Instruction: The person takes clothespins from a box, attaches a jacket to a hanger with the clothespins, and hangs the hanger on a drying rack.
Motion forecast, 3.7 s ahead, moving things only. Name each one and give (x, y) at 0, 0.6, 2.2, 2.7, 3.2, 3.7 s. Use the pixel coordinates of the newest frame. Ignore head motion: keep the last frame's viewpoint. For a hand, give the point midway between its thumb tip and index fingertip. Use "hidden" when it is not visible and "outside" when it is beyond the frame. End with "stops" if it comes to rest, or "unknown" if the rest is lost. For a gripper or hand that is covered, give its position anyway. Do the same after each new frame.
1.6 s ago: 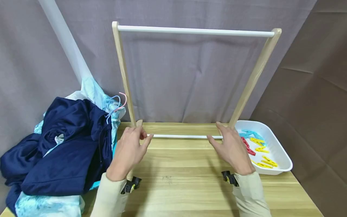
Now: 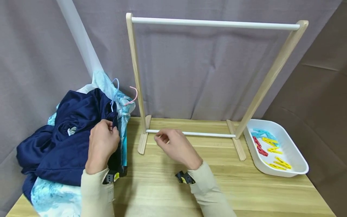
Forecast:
navy jacket on a blue hanger: (79, 137) (83, 132) (109, 124) (109, 125) (105, 125) (118, 113)
left hand: (121, 126) (126, 118) (56, 135) (55, 145) (44, 122) (89, 111)
right hand: (161, 138) (131, 141) (166, 124) (164, 125) (165, 125) (176, 120)

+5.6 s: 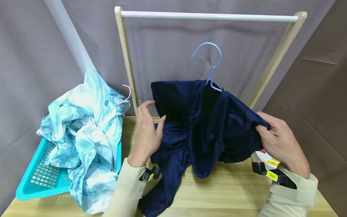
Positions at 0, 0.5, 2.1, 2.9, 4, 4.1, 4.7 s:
navy jacket on a blue hanger: (201, 127) (188, 138) (184, 137) (186, 138) stops
yellow clothespin: hidden hidden (271, 144) (278, 143) (253, 116) (243, 117) (237, 116)
left hand: (166, 109) (152, 103) (138, 100) (140, 101) (143, 103) stops
right hand: (259, 125) (249, 124) (274, 144) (281, 142) (264, 109) (253, 111) (246, 112)

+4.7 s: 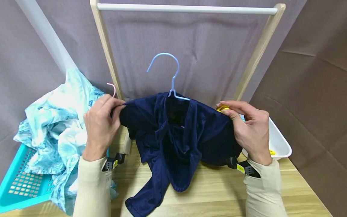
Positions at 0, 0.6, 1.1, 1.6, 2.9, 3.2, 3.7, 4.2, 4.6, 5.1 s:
navy jacket on a blue hanger: (175, 136) (174, 136) (178, 134) (183, 133) stops
yellow clothespin: (223, 109) (221, 109) (229, 106) (239, 103) (231, 98) stops
yellow clothespin: (255, 129) (255, 129) (255, 129) (255, 129) (255, 129) (255, 129) (255, 129) (254, 136) (259, 133) (270, 107)
right hand: (231, 105) (227, 105) (229, 111) (240, 107) unknown

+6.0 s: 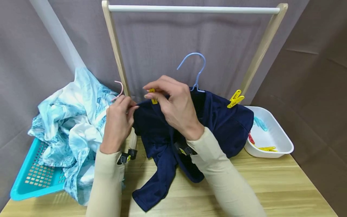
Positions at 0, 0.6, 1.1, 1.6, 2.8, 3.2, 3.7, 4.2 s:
navy jacket on a blue hanger: (184, 133) (181, 135) (184, 133) (185, 133) (172, 120) (165, 120) (157, 110) (151, 110)
yellow clothespin: (235, 99) (236, 106) (234, 107) (237, 112) (185, 109) (145, 91) (120, 75) (115, 74)
yellow clothespin: (153, 96) (148, 99) (146, 98) (147, 96) (179, 68) (189, 65) (179, 50) (179, 50)
left hand: (143, 105) (144, 106) (142, 104) (144, 101) (186, 141) (141, 115) (117, 95) (106, 95)
right hand: (151, 93) (164, 89) (245, 110) (237, 123) (188, 122) (192, 120) (192, 121) (178, 135)

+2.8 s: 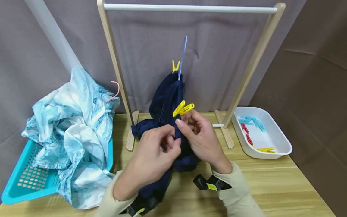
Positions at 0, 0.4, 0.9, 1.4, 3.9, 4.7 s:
navy jacket on a blue hanger: (168, 121) (161, 122) (155, 110) (147, 111) (145, 93) (149, 91)
light blue patterned jacket on a pink hanger: (73, 131) (73, 131) (73, 131) (73, 131) (73, 131) (64, 126)
yellow clothespin: (183, 109) (141, 91) (115, 74) (110, 74) (123, 73) (121, 71)
yellow clothespin: (176, 67) (185, 64) (176, 49) (176, 49) (183, 48) (184, 48)
left hand: (183, 143) (136, 116) (112, 95) (101, 95) (114, 102) (115, 129)
right hand: (185, 123) (190, 120) (189, 121) (175, 136) unknown

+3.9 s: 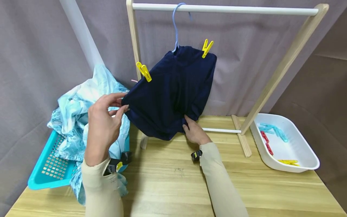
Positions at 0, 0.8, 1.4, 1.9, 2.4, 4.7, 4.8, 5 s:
navy jacket on a blue hanger: (171, 93) (178, 90) stops
light blue patterned jacket on a pink hanger: (84, 121) (89, 122) (92, 115) (101, 115) (117, 124) (127, 122) (126, 120) (113, 120)
left hand: (133, 101) (131, 127) (112, 115) (131, 113) (120, 142) unknown

